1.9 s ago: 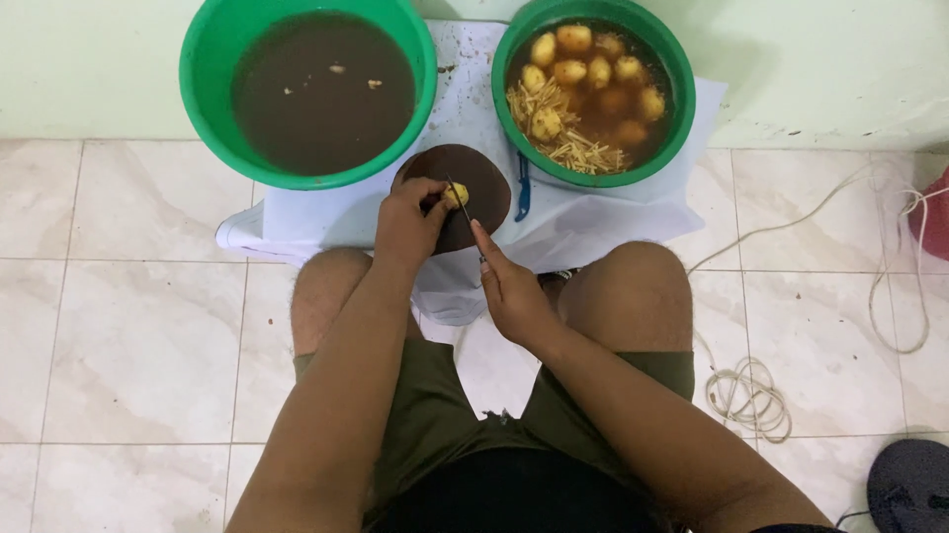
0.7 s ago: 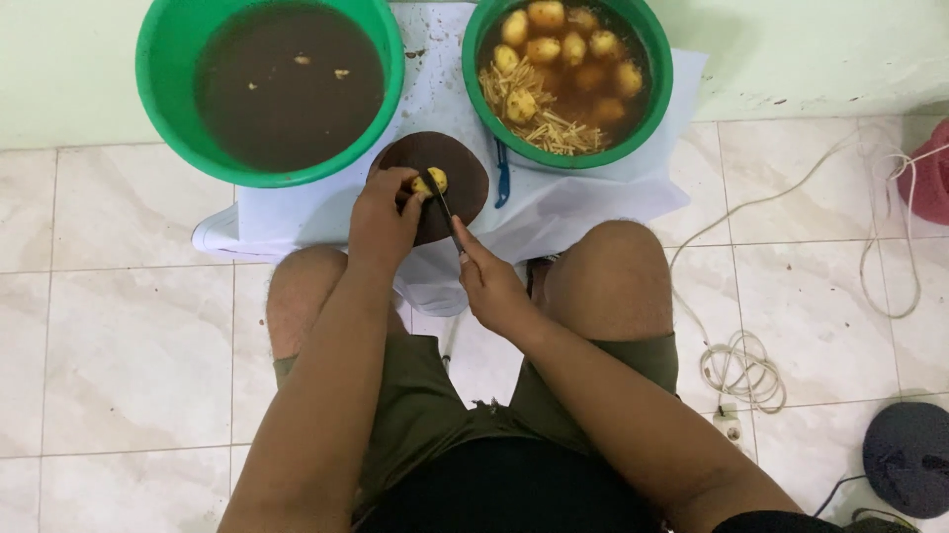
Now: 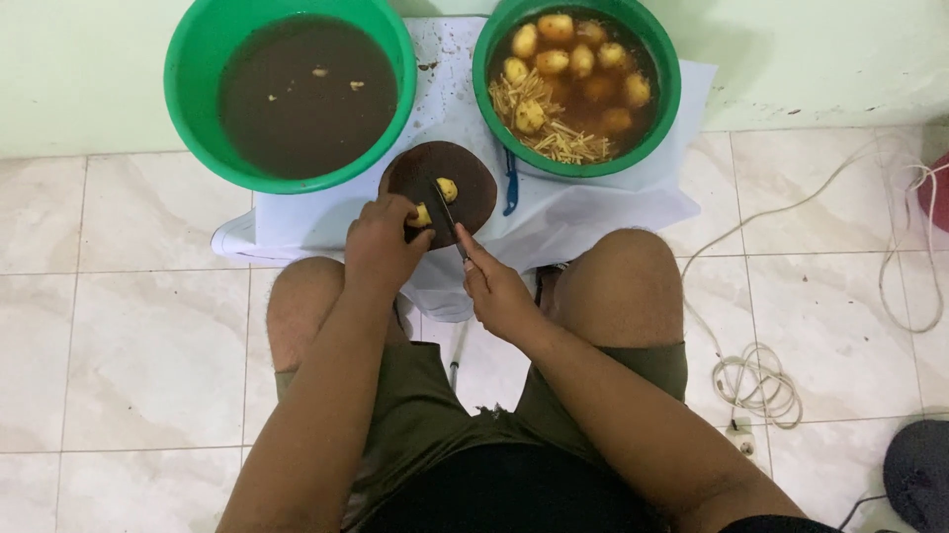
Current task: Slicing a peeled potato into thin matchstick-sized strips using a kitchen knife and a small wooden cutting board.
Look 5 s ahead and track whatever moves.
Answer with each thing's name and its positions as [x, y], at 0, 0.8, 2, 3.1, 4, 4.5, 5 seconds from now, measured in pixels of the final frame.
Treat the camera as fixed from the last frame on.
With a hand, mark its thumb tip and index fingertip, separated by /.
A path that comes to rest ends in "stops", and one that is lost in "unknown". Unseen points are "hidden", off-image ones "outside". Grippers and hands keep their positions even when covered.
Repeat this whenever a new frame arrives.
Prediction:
kitchen knife: [449, 219] [442, 236] stops
right hand: [475, 266]/[459, 229] [471, 284]/[453, 247] [470, 286]/[452, 247] [471, 280]/[454, 241] [465, 279]/[451, 241] [458, 291]/[444, 251] [461, 289]/[445, 245]

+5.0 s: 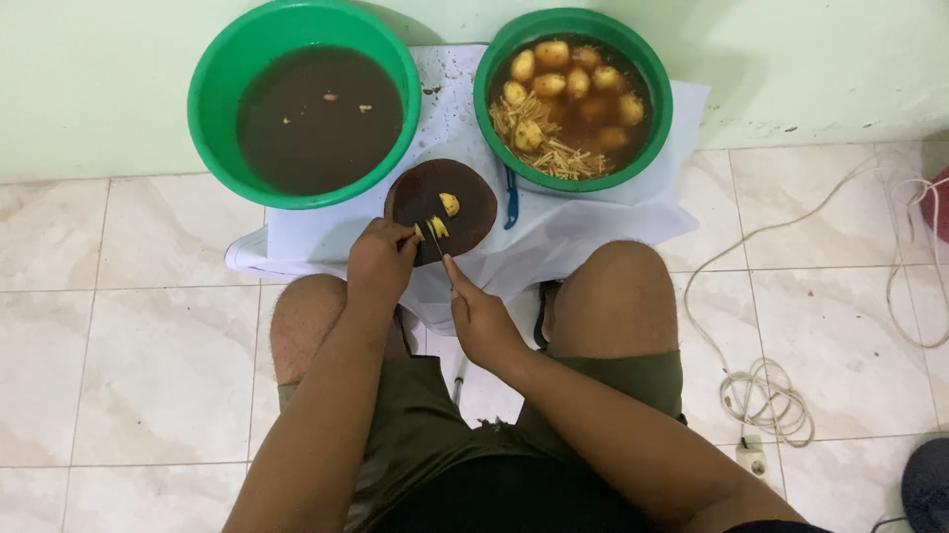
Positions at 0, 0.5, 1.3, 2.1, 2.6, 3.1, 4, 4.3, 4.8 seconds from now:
kitchen knife: [439, 249] [434, 256] [433, 253] [443, 239] [460, 237] [470, 226] [480, 221] [481, 218] [453, 242]
peeled potato piece: [429, 230] [429, 229] [430, 228] [445, 223] [441, 222] [441, 222] [438, 208] [437, 199] [398, 217]
left hand: [415, 237]/[410, 233] [413, 236]/[411, 234] [414, 235]/[409, 236] [417, 234]/[409, 230] [422, 239]/[419, 235] [453, 130]/[450, 112] [440, 217]/[429, 209] [434, 197]/[427, 194] [395, 227]/[386, 215]
right hand: [462, 299]/[447, 257] [458, 301]/[444, 265] [457, 300]/[445, 263] [470, 283]/[451, 244] [492, 276]/[470, 243] [499, 263]/[481, 230] [506, 258]/[487, 225] [505, 254]/[486, 221] [482, 277]/[460, 246]

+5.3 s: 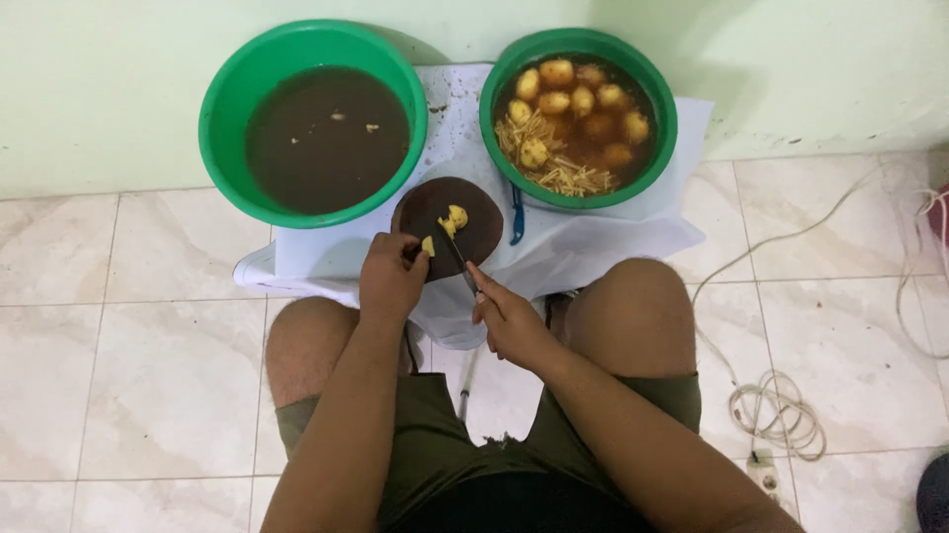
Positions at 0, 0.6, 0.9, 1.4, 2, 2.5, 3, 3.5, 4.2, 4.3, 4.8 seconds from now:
kitchen knife: [460, 259] [442, 269] [440, 265] [444, 261] [439, 267] [439, 270] [441, 269] [438, 266] [435, 255] [441, 251] [457, 265]
left hand: [420, 254]/[414, 244] [428, 257]/[417, 244] [428, 256]/[418, 247] [426, 257]/[418, 248] [425, 258]/[418, 249] [423, 256]/[416, 249] [422, 257]/[417, 249] [421, 257]/[417, 249] [422, 254]/[418, 248] [426, 249]/[422, 244] [434, 247]/[435, 237]
right hand: [485, 298]/[470, 264] [470, 316]/[450, 277] [469, 315]/[449, 277] [470, 315]/[454, 273] [464, 315]/[447, 277] [468, 319]/[450, 279] [467, 317]/[450, 278] [468, 315]/[448, 275] [461, 302]/[445, 265] [468, 299]/[451, 261] [477, 302]/[468, 277]

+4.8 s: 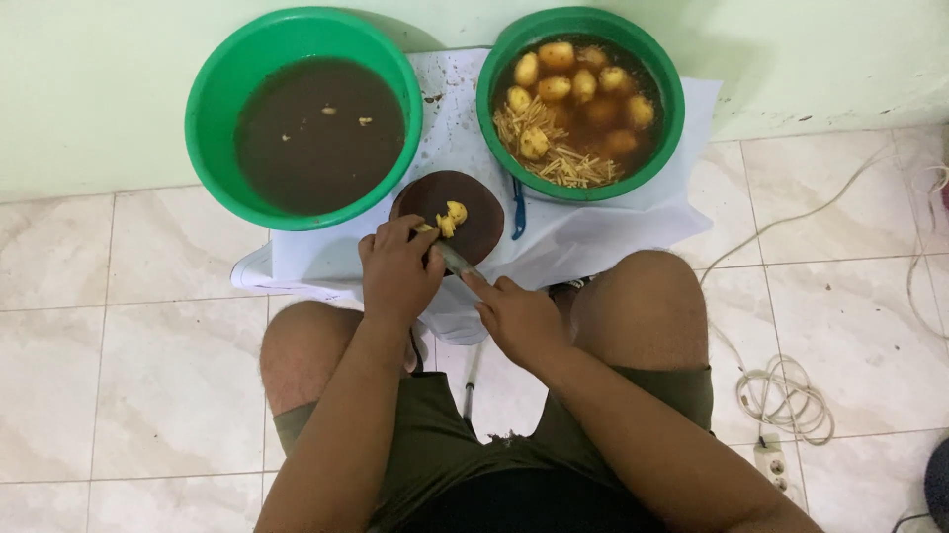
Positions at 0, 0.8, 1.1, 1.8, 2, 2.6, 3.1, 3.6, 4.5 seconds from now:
potato slice: hidden hidden hidden [414, 255] [420, 251] [424, 243] [387, 233] [416, 246] [423, 248]
left hand: [433, 246]/[434, 235] [453, 220]/[451, 213] [412, 221]/[406, 215] [413, 260]/[406, 244] [417, 258]/[410, 242] [429, 250]/[416, 234] [384, 234]/[384, 228] [414, 248]/[408, 232] [420, 254]/[415, 245]

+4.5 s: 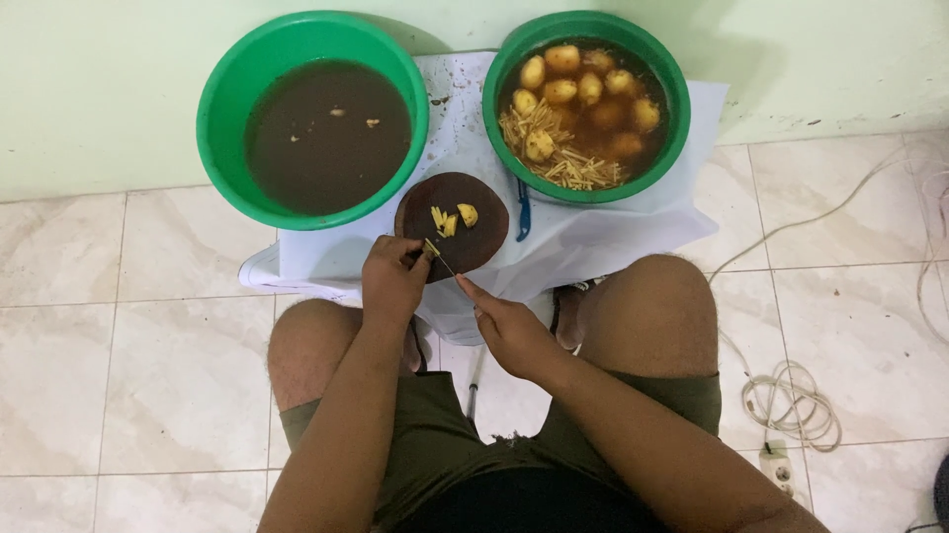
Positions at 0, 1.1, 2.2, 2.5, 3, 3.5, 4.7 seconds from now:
potato slice: [429, 249] [426, 250] [426, 252] [428, 250] [439, 236] hidden [442, 234]
potato slice: [449, 225] [449, 225] [449, 225] [449, 225] [449, 225] hidden [422, 259]
left hand: [425, 255]/[420, 246] [426, 252]/[420, 248] [421, 255]/[416, 249] [423, 257]/[415, 249] [421, 229]/[418, 222] [458, 223]/[445, 216] [423, 267]/[413, 252]

